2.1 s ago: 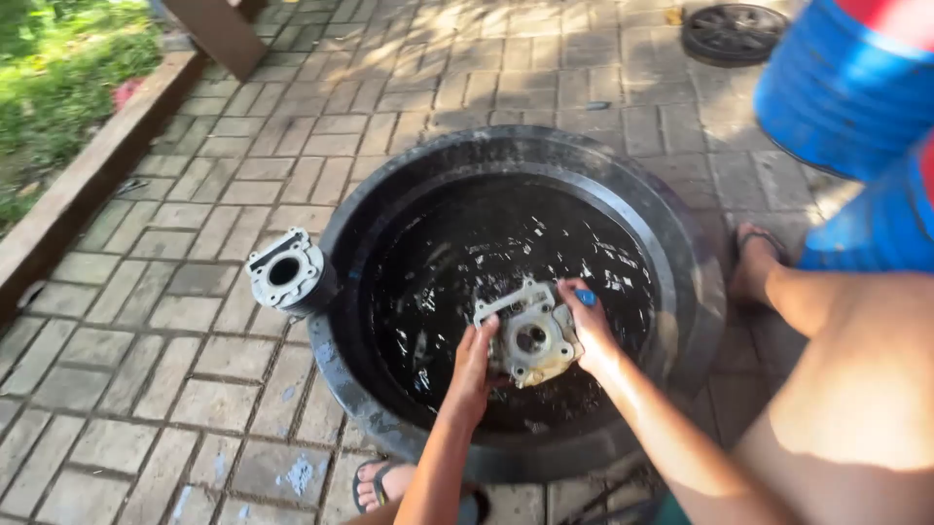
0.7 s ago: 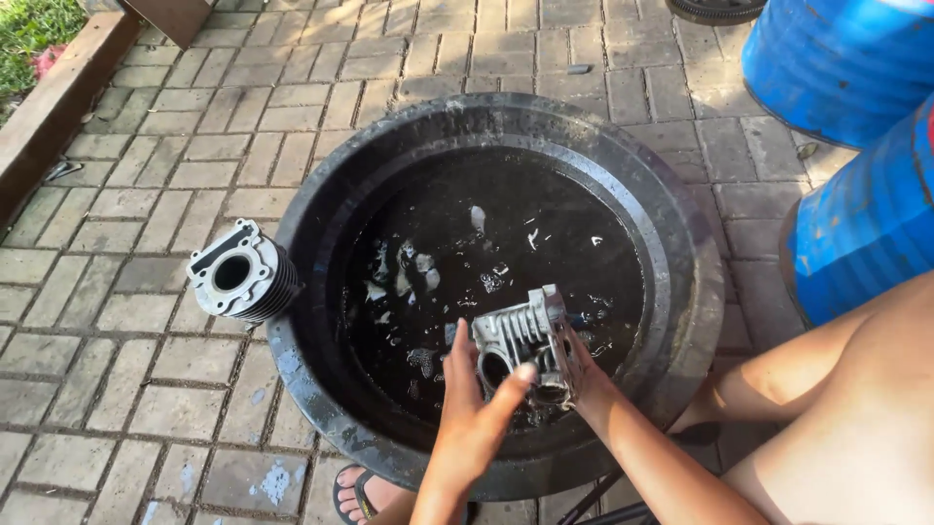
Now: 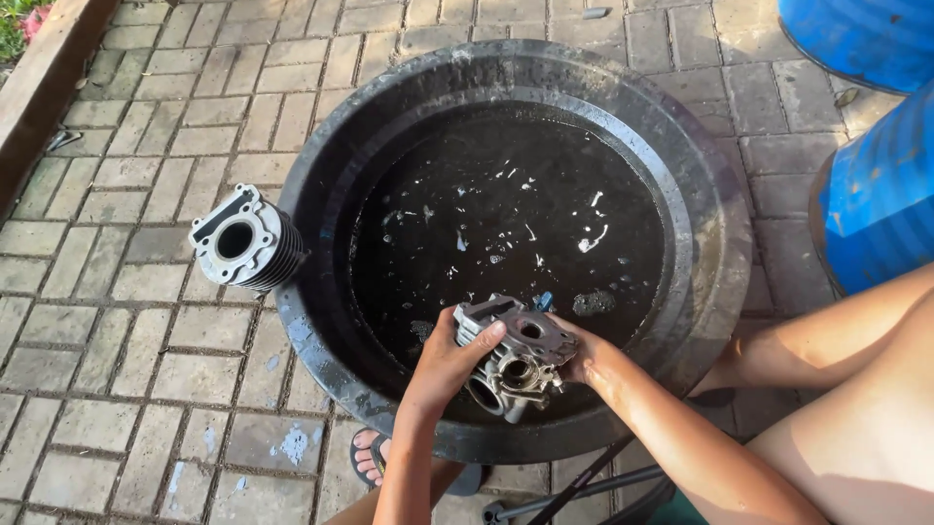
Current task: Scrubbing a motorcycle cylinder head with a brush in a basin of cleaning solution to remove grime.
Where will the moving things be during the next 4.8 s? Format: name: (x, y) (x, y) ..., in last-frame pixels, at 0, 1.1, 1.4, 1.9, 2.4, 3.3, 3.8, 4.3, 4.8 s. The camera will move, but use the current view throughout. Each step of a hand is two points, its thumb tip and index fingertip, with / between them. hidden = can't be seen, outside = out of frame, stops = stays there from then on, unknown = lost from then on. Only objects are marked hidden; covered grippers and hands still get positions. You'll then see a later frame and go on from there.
metal motorcycle cylinder head: (511, 354) (483, 343) (478, 353) (469, 351) (484, 355) stops
blue-handled paintbrush: (541, 305) (562, 296) (591, 284) (551, 292) (567, 292) (565, 294) (572, 292) (584, 285) (567, 291)
left hand: (515, 322)/(479, 307) (450, 311)/(459, 324) (461, 317)/(437, 346) (449, 322)/(449, 338) (456, 330)/(465, 337) (462, 332)/(468, 341) (468, 328)/(467, 339) (475, 327)/(465, 340) (479, 328)/(460, 340)
right hand: (528, 310)/(522, 333) (539, 301)/(557, 315) (587, 291)/(595, 297) (532, 297)/(535, 303) (554, 301)/(553, 305) (553, 308)/(553, 308) (553, 304)/(558, 310) (567, 298)/(571, 303) (554, 295)/(555, 298)

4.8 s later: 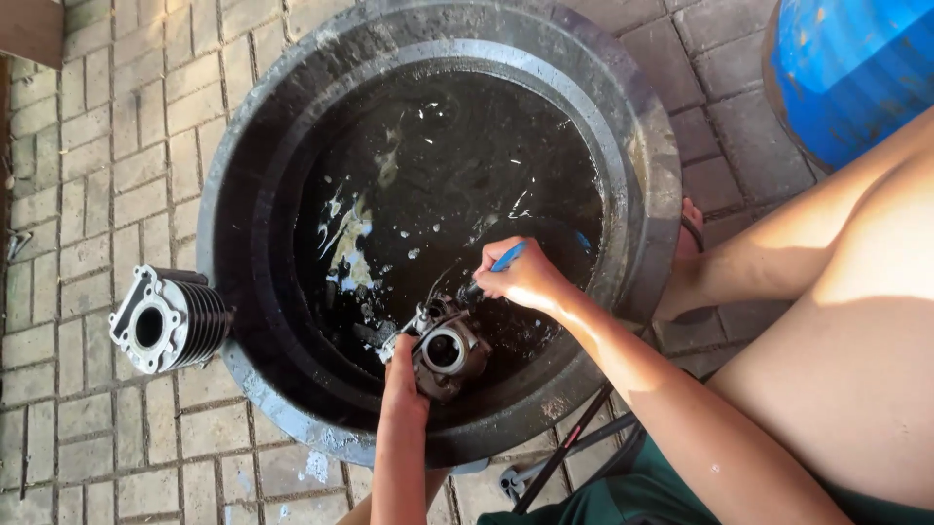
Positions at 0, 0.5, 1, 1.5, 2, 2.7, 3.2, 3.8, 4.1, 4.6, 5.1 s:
metal motorcycle cylinder head: (442, 347) (445, 347) (449, 347) (442, 353) (329, 408) (324, 407) (316, 412) (322, 413) (318, 414) (319, 405) (323, 400)
blue-handled paintbrush: (493, 270) (478, 279) (482, 281) (508, 281) (376, 345) (353, 354) (383, 318) (488, 294) (412, 311) (341, 383) (328, 413)
left hand: (422, 330)/(416, 342) (430, 327)/(416, 342) (427, 326)/(406, 346) (420, 331)/(402, 340) (304, 381)/(298, 382) (339, 466)/(301, 360) (342, 468)/(286, 387) (350, 464)/(293, 376) (341, 473)/(294, 377) (342, 459)/(289, 369) (349, 454)/(291, 365)
right hand: (481, 279)/(483, 281) (464, 290)/(470, 295) (467, 287)/(471, 293) (504, 288)/(505, 290) (341, 335)/(335, 350) (320, 353)/(312, 359) (357, 324)/(365, 323) (482, 320)/(487, 316) (384, 324)/(399, 316) (327, 404)/(327, 391) (277, 427)/(286, 417)

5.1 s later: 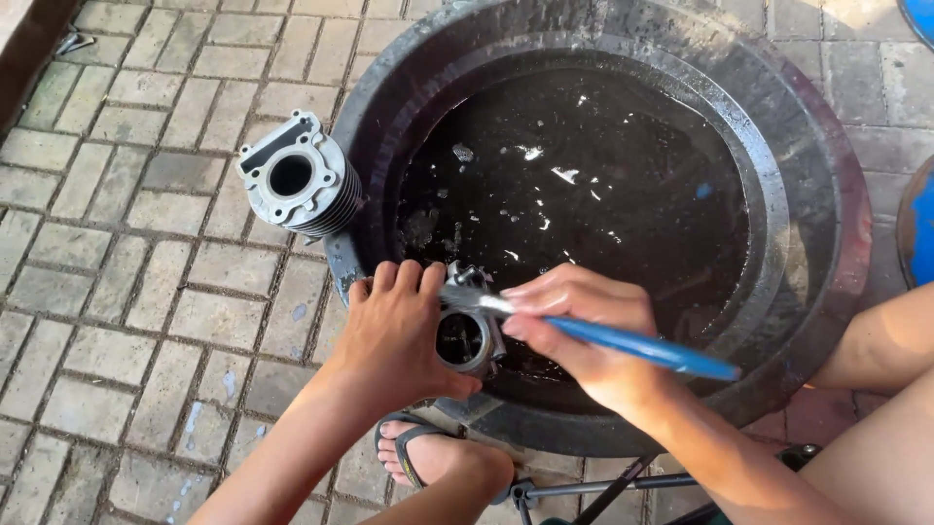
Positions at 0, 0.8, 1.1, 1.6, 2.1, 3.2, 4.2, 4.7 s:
metal motorcycle cylinder head: (460, 325) (460, 315) (466, 321) (467, 325) (477, 332) (475, 337) (477, 346) (434, 368)
blue-handled paintbrush: (584, 331) (587, 295) (605, 282) (589, 282) (608, 276) (571, 324) (594, 285) (532, 333)
left hand: (468, 392)/(438, 274) (481, 378)/(426, 278) (482, 387)/(433, 279) (471, 392)/(445, 273) (470, 398)/(464, 279) (470, 407)/(467, 287) (458, 412)/(476, 293) (457, 449)/(434, 323)
right hand: (509, 324)/(516, 318) (598, 301)/(592, 293) (561, 288)/(552, 283) (545, 295)/(535, 297) (564, 284)/(549, 293) (537, 318)/(534, 326) (558, 258)/(538, 257) (491, 309)/(466, 316)

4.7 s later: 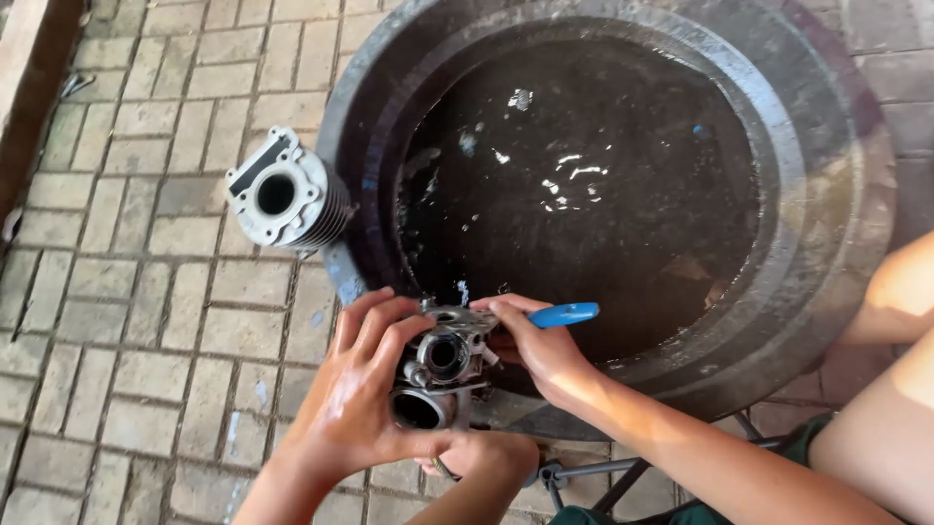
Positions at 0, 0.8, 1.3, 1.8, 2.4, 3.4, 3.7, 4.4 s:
metal motorcycle cylinder head: (438, 367) (422, 343) (448, 316) (461, 314) (414, 339) (415, 330) stops
blue-handled paintbrush: (537, 319) (554, 332) (631, 222) (605, 313) (573, 278) (544, 285) (546, 287) (596, 283)
left hand: (463, 449)/(430, 324) (418, 398)/(372, 324) (452, 353)/(406, 298) (474, 346)/(426, 293) (374, 353)/(349, 326) (380, 315)/(358, 300) (396, 313)/(369, 296) (386, 316)/(366, 294)
right hand: (493, 300)/(469, 309) (502, 302)/(481, 297) (590, 228)/(580, 230) (548, 341)/(542, 331) (560, 291)/(546, 291) (498, 279)/(491, 293) (497, 295)/(491, 301) (612, 291)/(614, 303)

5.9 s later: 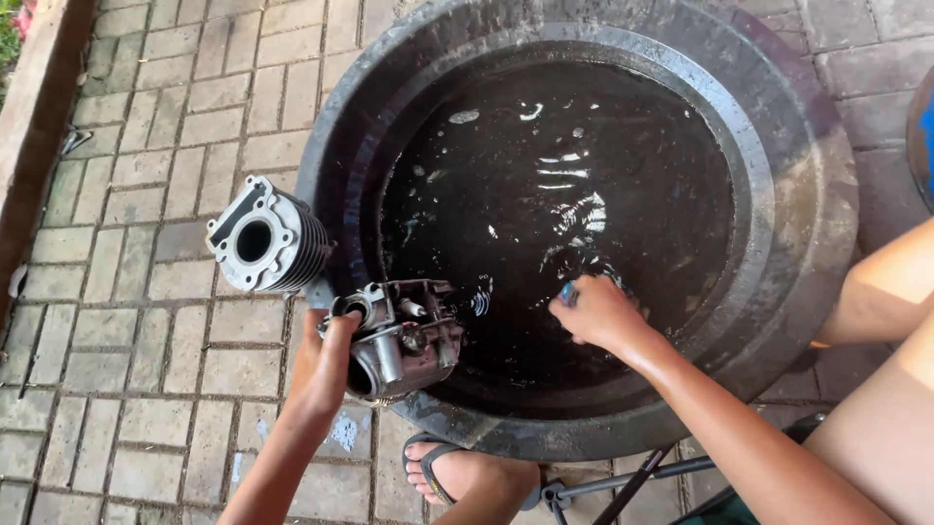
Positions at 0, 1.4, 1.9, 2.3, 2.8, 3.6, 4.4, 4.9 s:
metal motorcycle cylinder head: (397, 338) (412, 341) (414, 341) (416, 343) (429, 353) (416, 345) (416, 351) (407, 343)
blue-handled paintbrush: (566, 295) (525, 342) (573, 296) (539, 308) (539, 322) (540, 338) (500, 372) (568, 283)
left hand: (362, 305)/(351, 317) (401, 298)/(371, 312) (390, 306)/(369, 316) (404, 310)/(374, 313) (422, 323)/(385, 316) (397, 313)/(367, 314) (383, 322)/(369, 316) (365, 321)/(359, 320)
right hand: (555, 308)/(563, 318) (485, 330)/(452, 322) (561, 302)/(561, 317) (505, 307)/(498, 309) (495, 330)/(511, 342) (505, 340)/(492, 351) (467, 358)/(469, 372) (550, 272)/(545, 267)

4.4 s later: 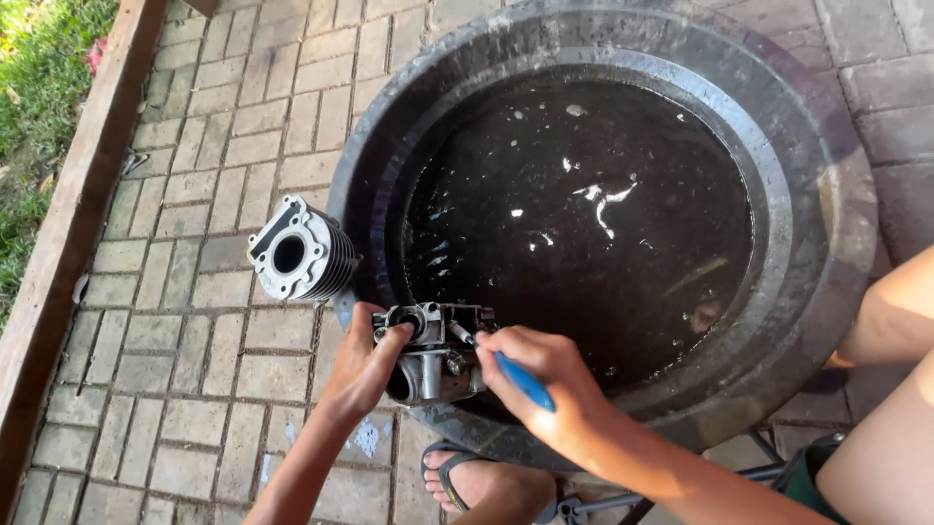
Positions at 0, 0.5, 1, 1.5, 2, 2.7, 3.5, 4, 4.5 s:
metal motorcycle cylinder head: (435, 351) (427, 344) (424, 351) (418, 335) (414, 334) (409, 332) (434, 337) (443, 337) (436, 342)
blue-handled paintbrush: (511, 370) (579, 289) (576, 275) (511, 359) (515, 345) (533, 315) (542, 333) (565, 314) (590, 299)
left hand: (404, 324)/(392, 319) (388, 323)/(383, 323) (382, 334)/(381, 319) (375, 317)/(377, 315) (386, 295)/(374, 315) (362, 308)/(365, 324) (405, 308)/(390, 310) (423, 310)/(399, 309) (397, 322)/(392, 314)
right hand: (479, 357)/(482, 370) (561, 278)/(557, 274) (541, 281)/(527, 270) (484, 372)/(476, 366) (484, 339)/(481, 348) (504, 315)/(502, 321) (507, 324)/(497, 329) (528, 320)/(524, 323) (610, 305)/(604, 318)

